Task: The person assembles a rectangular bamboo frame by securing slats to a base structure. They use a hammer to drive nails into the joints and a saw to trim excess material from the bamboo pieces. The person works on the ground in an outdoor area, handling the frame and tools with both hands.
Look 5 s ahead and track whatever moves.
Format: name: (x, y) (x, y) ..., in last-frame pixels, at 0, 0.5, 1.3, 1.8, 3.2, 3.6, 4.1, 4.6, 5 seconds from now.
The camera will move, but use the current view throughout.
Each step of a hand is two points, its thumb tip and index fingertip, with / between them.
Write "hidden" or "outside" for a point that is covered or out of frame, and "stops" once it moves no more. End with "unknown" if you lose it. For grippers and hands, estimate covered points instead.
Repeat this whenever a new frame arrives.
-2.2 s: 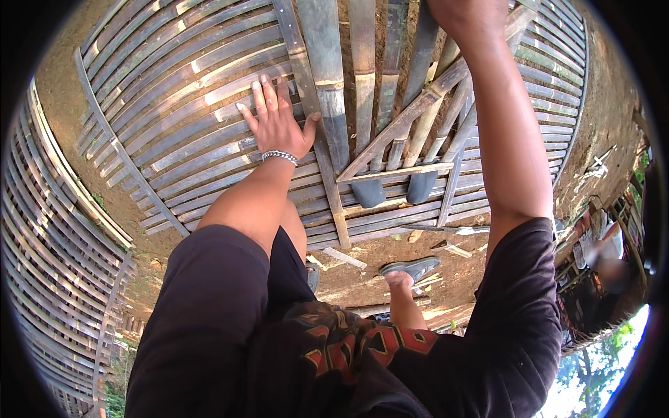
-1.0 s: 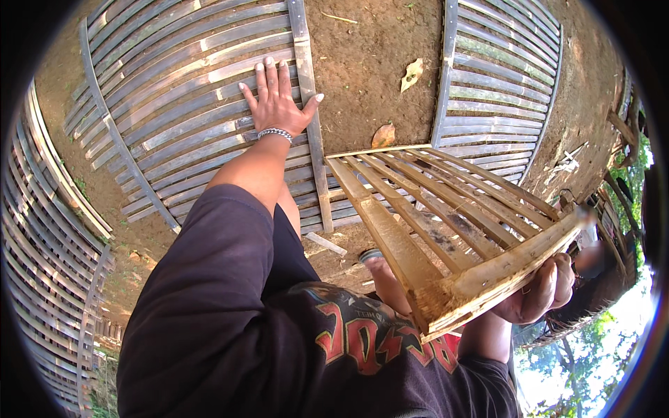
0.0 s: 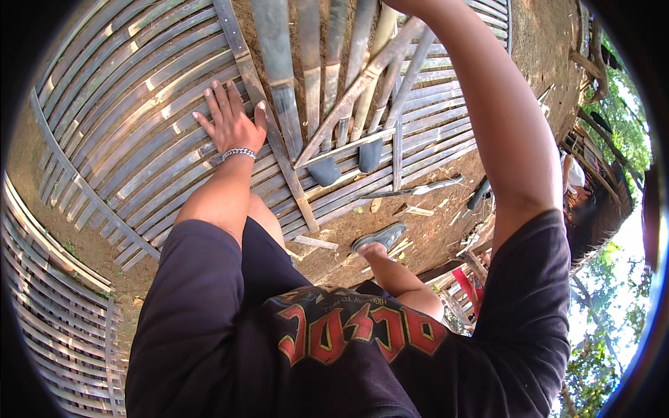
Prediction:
small slatted bamboo door panel: (345, 73) (340, 76) (401, 232) (393, 235) (465, 221) (446, 217) (421, 221) (416, 226) (413, 214)
right hand: outside (350, 6)/outside (452, 299)/(454, 292) (443, 309)/(444, 301) (539, 251)/(542, 228) (511, 239)/(509, 221) (477, 241)/(476, 228) (463, 261)/(469, 242) (462, 264)/(464, 247)

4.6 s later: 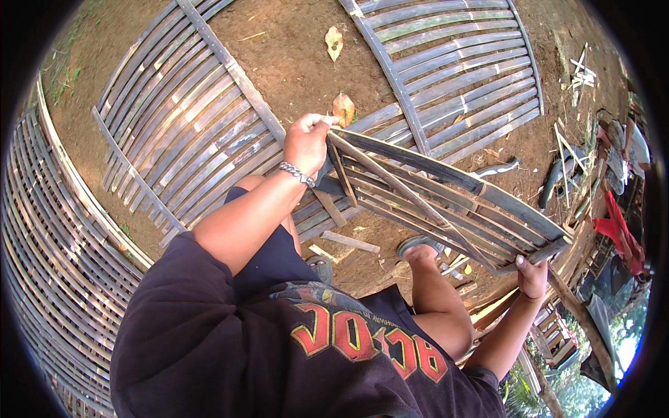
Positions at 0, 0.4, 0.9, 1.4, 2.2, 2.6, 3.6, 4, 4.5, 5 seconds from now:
small slatted bamboo door panel: (439, 204) (446, 197) (543, 279) (547, 277) (515, 205) (537, 196) (519, 223) (522, 270) (517, 270) (515, 274)
hammer with wooden handle: hidden hidden (469, 209) (469, 209) (469, 209) (469, 209) (452, 265) (463, 264) (460, 267) (446, 248)
left hand: (327, 119)/(333, 121) (299, 90)/(297, 94) (403, 126)/(395, 107) (529, 287)/(567, 267) (553, 234)/(553, 224) (591, 199)/(582, 187) (535, 234)/(545, 226) (539, 268)/(555, 266) (539, 272)/(554, 268) (537, 275)/(552, 273)
right hand: (518, 259)/(526, 234) (514, 260)/(520, 239) (576, 331)/(574, 317) (553, 272)/(546, 266) (440, 211)/(448, 200) (455, 216)/(468, 208) (446, 271)/(449, 265) (460, 266)/(464, 266) (458, 266)/(459, 265) (447, 248)/(443, 247)

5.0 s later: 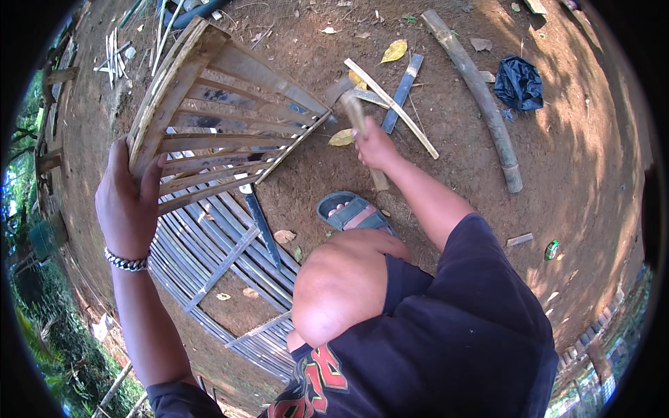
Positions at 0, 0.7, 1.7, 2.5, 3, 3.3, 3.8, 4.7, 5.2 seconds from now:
small slatted bamboo door panel: (222, 125) (223, 133) (217, 136) (224, 137) (206, 183) (222, 202) (234, 178) (234, 187) (233, 187)
hammer with wooden handle: (360, 125) (376, 100) (362, 111) (349, 129) (387, 132) (388, 139) (366, 143) (363, 128) (371, 119)
left hand: (155, 160)/(126, 140) (160, 166)/(129, 146) (161, 166)/(130, 146) (161, 170)/(133, 152) (163, 247)/(126, 228) (182, 275)/(142, 256) (180, 226)/(150, 215) (186, 234)/(157, 225) (186, 234)/(156, 223)
right hand: (353, 132)/(360, 131) (358, 118)/(367, 115) (355, 123)/(364, 124) (347, 142)/(357, 135) (378, 144)/(385, 142) (388, 159)/(395, 152) (367, 156)/(375, 149) (359, 139)/(365, 142) (360, 140)/(367, 141)

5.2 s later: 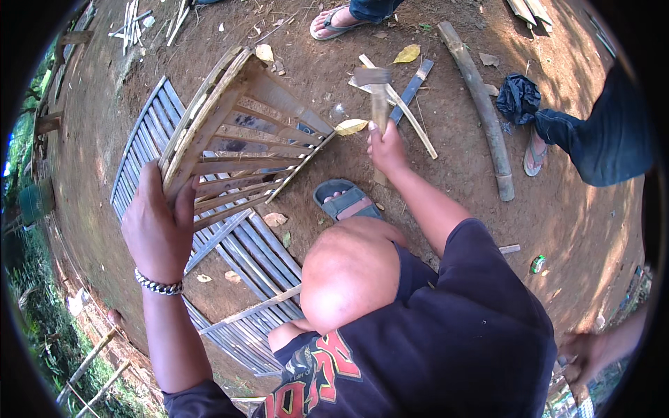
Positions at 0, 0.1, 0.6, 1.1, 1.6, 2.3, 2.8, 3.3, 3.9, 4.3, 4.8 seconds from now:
small slatted bamboo door panel: (246, 144) (249, 142) (249, 146) (247, 145) (246, 145) (244, 143) (226, 177) (221, 218) (220, 214) (207, 210) (194, 204)
hammer with wooden handle: (379, 113) (364, 145) (364, 145) (368, 130) (375, 130) (372, 129) (395, 149) (386, 131) stops
left hand: (188, 184)/(159, 167) (190, 181)/(163, 165) (190, 182)/(161, 163) (190, 184)/(159, 170) (188, 185)/(156, 169) (188, 188)/(157, 169) (164, 231)/(142, 221) (155, 289)/(135, 281) (161, 296)/(139, 288) (154, 287)/(139, 282) (139, 273)/(128, 269)
right hand: (366, 132)/(372, 134) (366, 146)/(374, 145) (359, 157)/(367, 158) (362, 144)/(369, 144) (358, 149)/(366, 151) (360, 144)/(368, 144) (399, 170)/(407, 153) (320, 142)/(319, 137) (315, 129)/(317, 128) (303, 116)/(308, 117) (308, 111)/(308, 115)

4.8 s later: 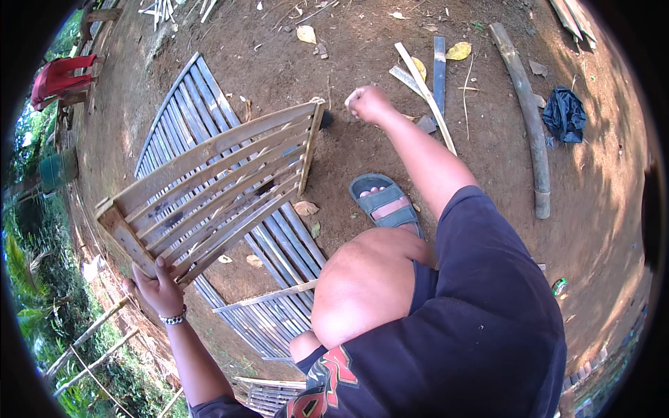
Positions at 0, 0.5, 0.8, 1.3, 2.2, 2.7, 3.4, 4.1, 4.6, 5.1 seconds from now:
small slatted bamboo door panel: (219, 188) (210, 180) (209, 175) (214, 174) (204, 177) (226, 209) (258, 206) (253, 199) (260, 196) (258, 204)
left hand: (155, 257)/(144, 252) (146, 237)/(139, 233) (142, 223)/(140, 222) (143, 218)/(141, 215) (153, 234)/(154, 235) (198, 284)/(206, 278) (252, 275)/(264, 267) (252, 285)/(262, 274) (256, 292)/(265, 279) (246, 300)/(254, 286)
right hand: (347, 99)/(346, 103) (315, 94)/(313, 95) (313, 92)/(313, 90) (333, 84)/(337, 89) (322, 117)/(328, 111) (298, 107)/(293, 119) (313, 73)/(298, 88) (330, 74)/(318, 88) (354, 79)/(334, 94) (352, 86)/(335, 102)

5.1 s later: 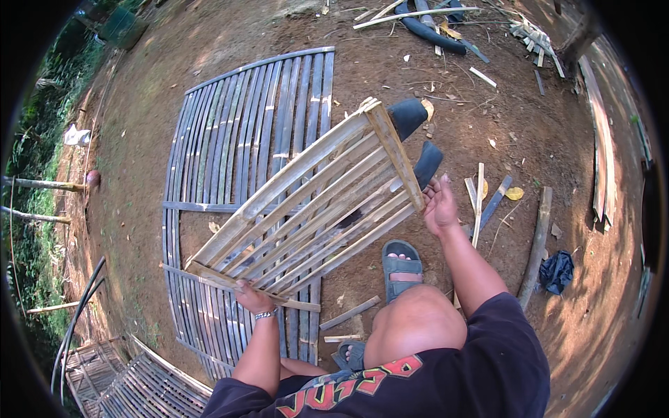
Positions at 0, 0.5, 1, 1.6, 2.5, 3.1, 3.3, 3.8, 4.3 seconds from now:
small slatted bamboo door panel: (317, 209) (328, 220) (328, 201) (254, 198) (185, 395) (200, 371) (173, 328) (149, 124) outside
left hand: (236, 283)/(246, 274) (241, 272)/(244, 267) (246, 247)/(242, 246) (190, 258)/(174, 258) outside/(155, 404) (159, 411)/(149, 393) (121, 365)/(110, 343) (75, 155)/(75, 160) unknown
right hand: (446, 175)/(423, 176) (434, 194)/(419, 195) (431, 202)/(421, 208) (414, 279)/(421, 278) (521, 417)/(527, 401) (518, 398)/(524, 382) (559, 353)/(554, 340) (580, 323)/(574, 321) (608, 226)/(598, 233)

